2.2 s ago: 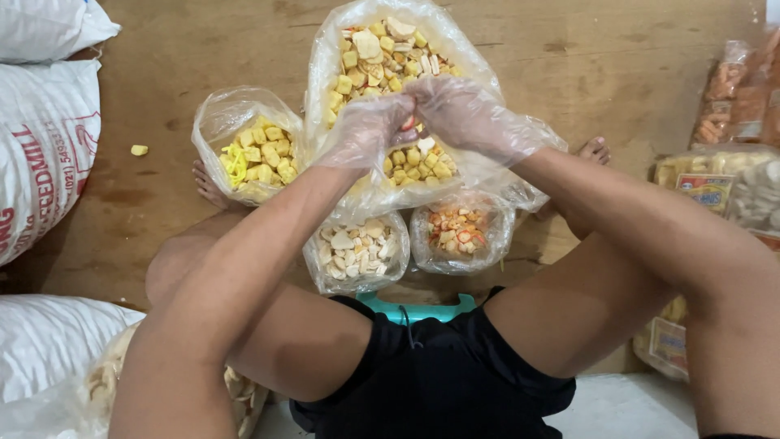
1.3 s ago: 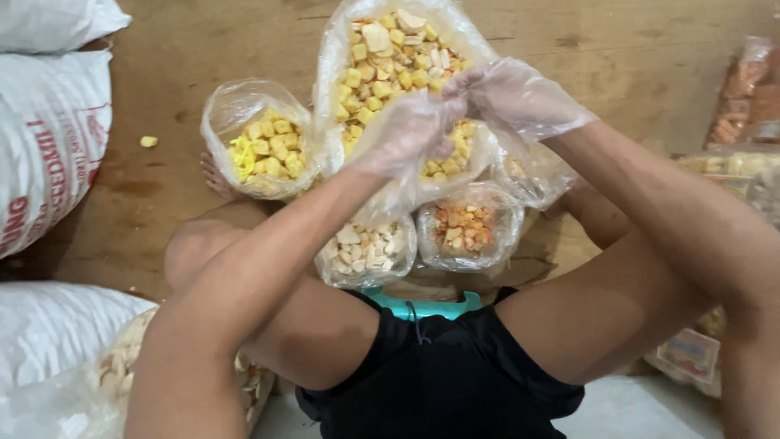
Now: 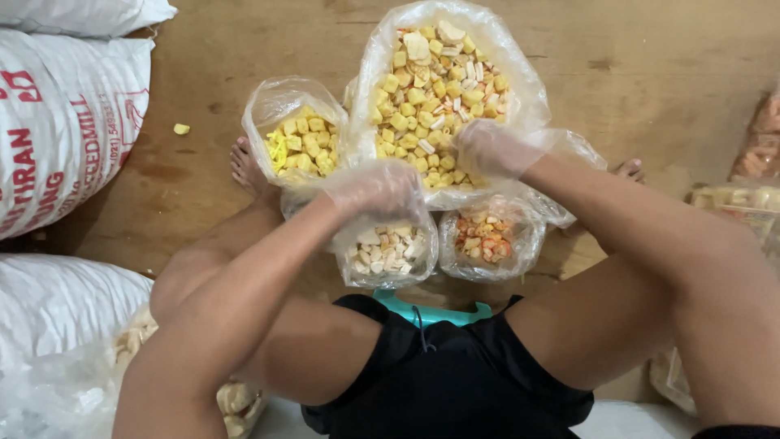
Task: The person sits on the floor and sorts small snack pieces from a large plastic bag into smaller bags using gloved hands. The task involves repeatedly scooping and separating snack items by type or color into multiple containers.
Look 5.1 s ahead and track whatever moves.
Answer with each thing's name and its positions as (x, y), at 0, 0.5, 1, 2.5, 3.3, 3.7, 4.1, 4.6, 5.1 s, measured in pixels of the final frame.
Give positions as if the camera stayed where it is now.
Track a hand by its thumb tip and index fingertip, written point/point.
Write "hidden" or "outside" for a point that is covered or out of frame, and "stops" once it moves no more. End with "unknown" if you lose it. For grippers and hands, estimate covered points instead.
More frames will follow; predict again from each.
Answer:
left hand: (421, 243)/(412, 226) (425, 178)/(412, 171) (472, 104)/(460, 111) (395, 211)/(387, 205) (419, 143)/(412, 144) (462, 114)/(453, 121) (428, 174)/(422, 165) (383, 237)/(378, 213) (380, 213)/(368, 204)
right hand: (470, 149)/(465, 162) (468, 154)/(458, 154) (472, 100)/(461, 109) (432, 150)/(432, 132) (460, 145)/(448, 135) (464, 105)/(464, 97) (453, 164)/(440, 156) (450, 162)/(443, 157) (437, 144)/(431, 140)

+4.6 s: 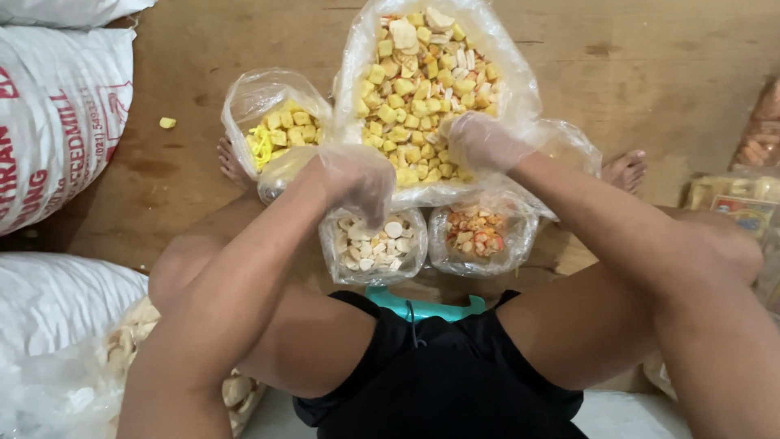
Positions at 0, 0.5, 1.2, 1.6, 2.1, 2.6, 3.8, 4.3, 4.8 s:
left hand: (374, 234)/(370, 209) (371, 210)/(360, 200) (368, 236)/(363, 255) (384, 233)/(373, 231) (388, 147)/(385, 149) (421, 144)/(418, 150) (391, 224)/(389, 222) (451, 143)/(437, 150) (431, 154)/(424, 160)
right hand: (444, 156)/(436, 150) (430, 137)/(424, 133) (446, 121)/(434, 118) (445, 143)/(452, 126) (435, 133)/(446, 136) (452, 145)/(448, 145) (476, 163)/(481, 163) (458, 132)/(456, 126) (454, 120)/(456, 128)

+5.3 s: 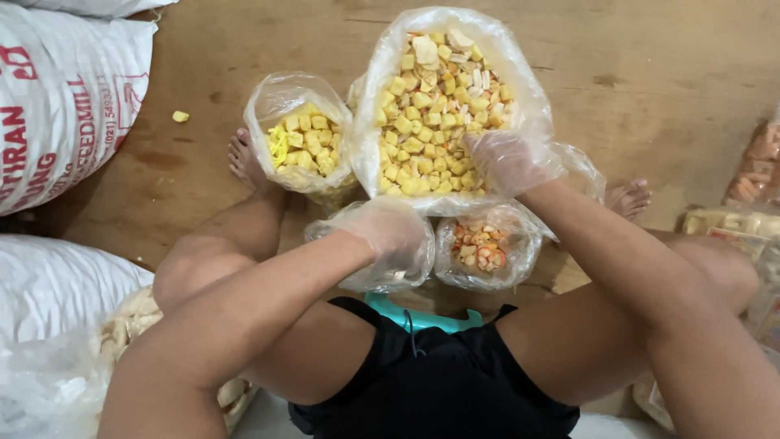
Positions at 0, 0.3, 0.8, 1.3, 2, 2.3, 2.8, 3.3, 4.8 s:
yellow snack cube: hidden hidden (471, 136) (492, 126) hidden hidden hidden hidden hidden
left hand: (415, 244)/(408, 244) (400, 238)/(393, 238) (454, 141)/(442, 133) (485, 107)/(438, 124) (444, 111)/(393, 118) (360, 116)/(353, 130) (353, 112)/(329, 134) (406, 109)/(400, 123) (419, 115)/(403, 118)
right hand: (476, 172)/(483, 177) (461, 169)/(468, 172) (487, 145)/(460, 121) (474, 139)/(455, 111) (428, 88)/(428, 108) (405, 131)/(387, 126) (406, 161)/(413, 165) (436, 98)/(414, 100) (439, 134)/(447, 136)

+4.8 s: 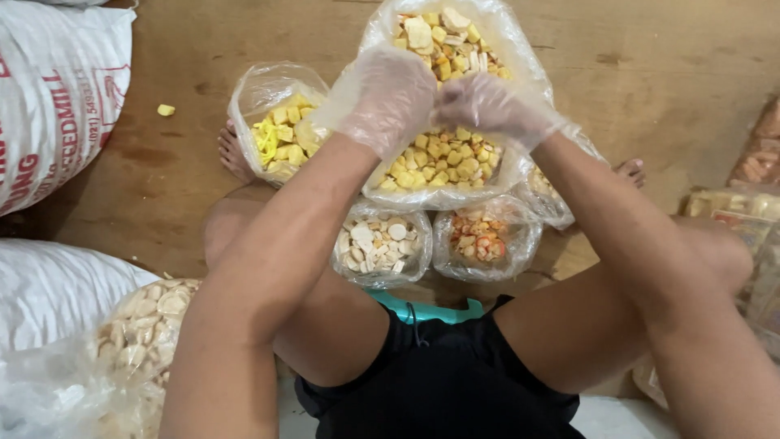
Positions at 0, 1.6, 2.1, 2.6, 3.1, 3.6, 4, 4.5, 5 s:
left hand: (418, 102)/(402, 106) (396, 98)/(358, 126) (452, 114)/(412, 136) (479, 132)/(446, 148) (498, 129)/(455, 139) (510, 149)/(501, 158) (551, 117)/(508, 144) (417, 126)/(411, 145) (399, 158)/(394, 165)
right hand: (439, 122)/(447, 124) (488, 158)/(475, 151) (497, 121)/(509, 136) (593, 138)/(592, 130) (602, 181)/(615, 184) (526, 163)/(531, 128) (548, 152)/(546, 142) (581, 158)/(571, 144) (467, 168)/(469, 161)

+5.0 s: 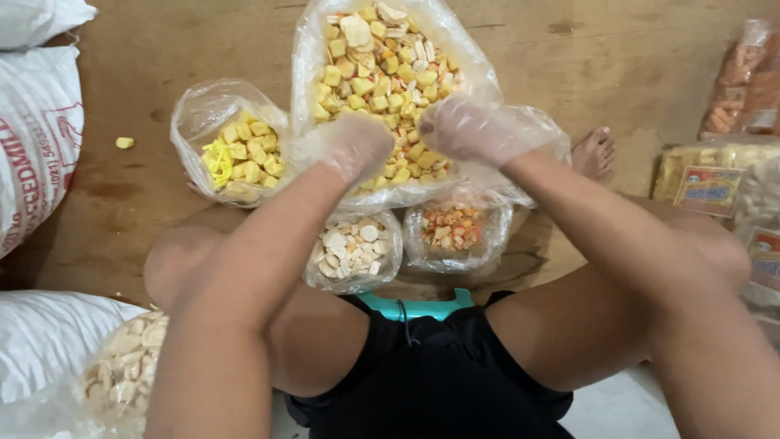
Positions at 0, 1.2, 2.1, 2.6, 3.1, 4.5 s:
left hand: (361, 154)/(358, 162) (369, 125)/(367, 131) (378, 101)/(390, 99) (400, 66)/(397, 70) (371, 120)/(365, 129) (341, 119)/(353, 140)
right hand: (429, 155)/(431, 147) (408, 140)/(422, 146) (416, 101)/(418, 93) (401, 74)/(403, 65) (416, 123)/(420, 129) (423, 114)/(429, 132)

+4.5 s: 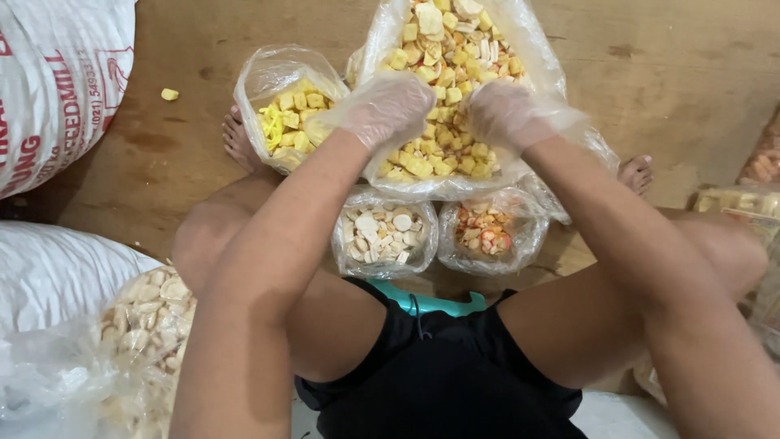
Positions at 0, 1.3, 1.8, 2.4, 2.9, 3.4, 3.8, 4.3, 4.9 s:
orange and white snack piece: hidden (511, 54) (500, 99) hidden hidden hidden hidden hidden hidden
left hand: (399, 105)/(408, 128) (497, 43)/(494, 67) (511, 66)/(489, 80) (476, 88)/(453, 102) (397, 112)/(396, 134) (387, 120)/(382, 141) (385, 117)/(377, 137) (451, 108)/(431, 114) (372, 98)/(375, 100)
right hand: (478, 113)/(482, 133) (508, 67)/(520, 62) (514, 110)/(517, 100) (532, 217)/(511, 206) (512, 137)/(469, 128) (473, 130)/(471, 136) (479, 138)/(459, 125) (450, 99)/(448, 108) (445, 138)/(440, 144)

